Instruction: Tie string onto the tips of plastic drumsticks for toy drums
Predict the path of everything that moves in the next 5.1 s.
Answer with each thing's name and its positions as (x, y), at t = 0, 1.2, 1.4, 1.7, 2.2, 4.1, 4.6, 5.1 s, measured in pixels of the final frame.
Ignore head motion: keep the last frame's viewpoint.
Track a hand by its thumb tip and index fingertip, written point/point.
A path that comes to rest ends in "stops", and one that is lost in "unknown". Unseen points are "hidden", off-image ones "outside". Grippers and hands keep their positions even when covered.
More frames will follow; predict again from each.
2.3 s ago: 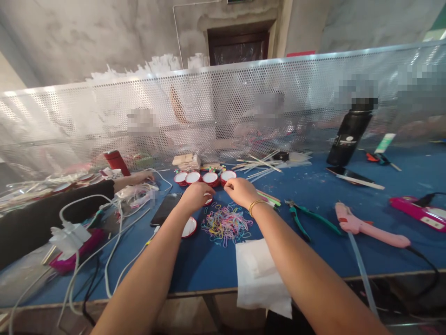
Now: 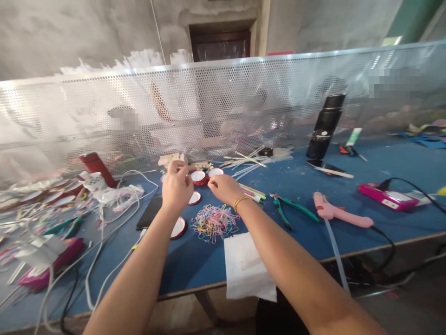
flat wooden stick: hidden (240, 157) (240, 158) (238, 159) (210, 152) hidden (201, 188) (211, 157)
flat wooden stick: hidden hidden hidden hidden hidden hidden (206, 192) (213, 162)
left hand: (187, 176)/(196, 169) (251, 249)/(249, 246) (256, 269)/(252, 242) (252, 265)/(252, 241) (254, 264)/(250, 240) (257, 241)/(244, 238) (194, 173)/(198, 177) (173, 168)/(179, 173)
right hand: (211, 184)/(210, 189) (237, 159)/(234, 159) (238, 159)/(236, 159) (237, 160)/(236, 159) (218, 152)/(215, 153) unknown

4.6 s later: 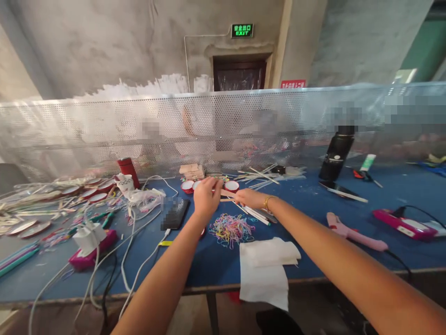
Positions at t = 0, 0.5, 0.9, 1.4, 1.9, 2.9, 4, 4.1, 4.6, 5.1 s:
flat wooden stick: (229, 194) (235, 168) (228, 161) (230, 163) (225, 168) (225, 202) (211, 193) (212, 186) (218, 191) (217, 200)
flat wooden stick: (228, 198) (233, 174) (228, 166) (230, 169) (225, 170) (225, 204) stops
left hand: (221, 181)/(223, 185) (204, 175)/(207, 180) (205, 179)/(208, 182) (193, 173)/(197, 177) (186, 173)/(191, 178) (193, 173)/(197, 179) (196, 176)/(201, 184) (197, 176)/(201, 184) (212, 177)/(218, 184) (206, 180)/(208, 182)
right hand: (237, 200)/(238, 204) (239, 179)/(239, 180) (227, 171)/(229, 170) (233, 168)/(234, 171) (231, 173)/(233, 177) (230, 161)/(231, 157) (222, 196)/(223, 198) (223, 188)/(223, 191) (224, 195)/(223, 196) (223, 203)/(224, 201)

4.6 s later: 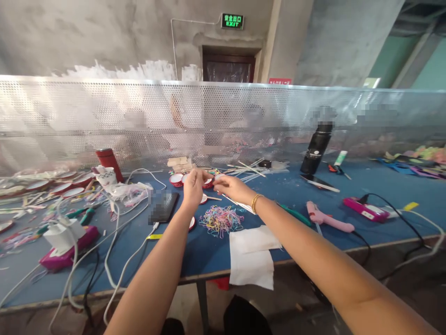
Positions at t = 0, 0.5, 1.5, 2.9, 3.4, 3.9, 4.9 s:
flat wooden stick: (209, 180) (207, 192) (224, 184) (231, 179) (227, 183) (222, 185) (215, 193)
left hand: (202, 169)/(208, 176) (195, 173)/(197, 175) (218, 189)/(215, 196) unknown
right hand: (214, 187)/(213, 188) (212, 196)/(213, 194) (215, 174)/(215, 180) (222, 172)/(218, 175) (222, 174)/(218, 177) (220, 178)/(217, 183) (216, 185)/(216, 187)

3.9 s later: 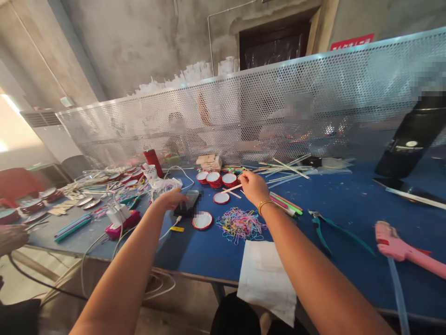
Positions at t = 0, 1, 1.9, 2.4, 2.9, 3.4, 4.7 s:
flat wooden stick: (233, 188) (234, 198) (238, 182) (251, 202) (267, 228) (267, 241) (243, 180)
right hand: (242, 177)/(239, 181) (237, 184)/(237, 186) (236, 174)/(239, 175) (245, 160)/(242, 174) (251, 159)/(249, 171) (246, 164)/(247, 171) (276, 191)/(285, 193)

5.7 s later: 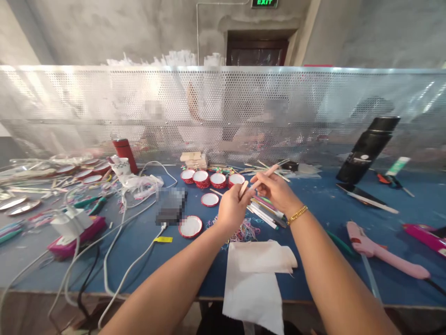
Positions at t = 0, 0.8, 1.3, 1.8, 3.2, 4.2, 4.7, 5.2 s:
flat wooden stick: (243, 189) (248, 186) (242, 187) (203, 167) (239, 187) stops
pale pink marker pen: (265, 175) (275, 164) (267, 183) (247, 188) (260, 194) stops
left hand: (254, 190)/(247, 200) (250, 189)/(245, 201) (267, 192)/(259, 195) (206, 163)/(211, 169) (251, 187)/(246, 194) (246, 188)/(246, 197) stops
right hand: (256, 173)/(254, 182) (266, 155)/(266, 171) (269, 174)/(267, 171) (241, 189)/(242, 183) (247, 184)/(248, 186) stops

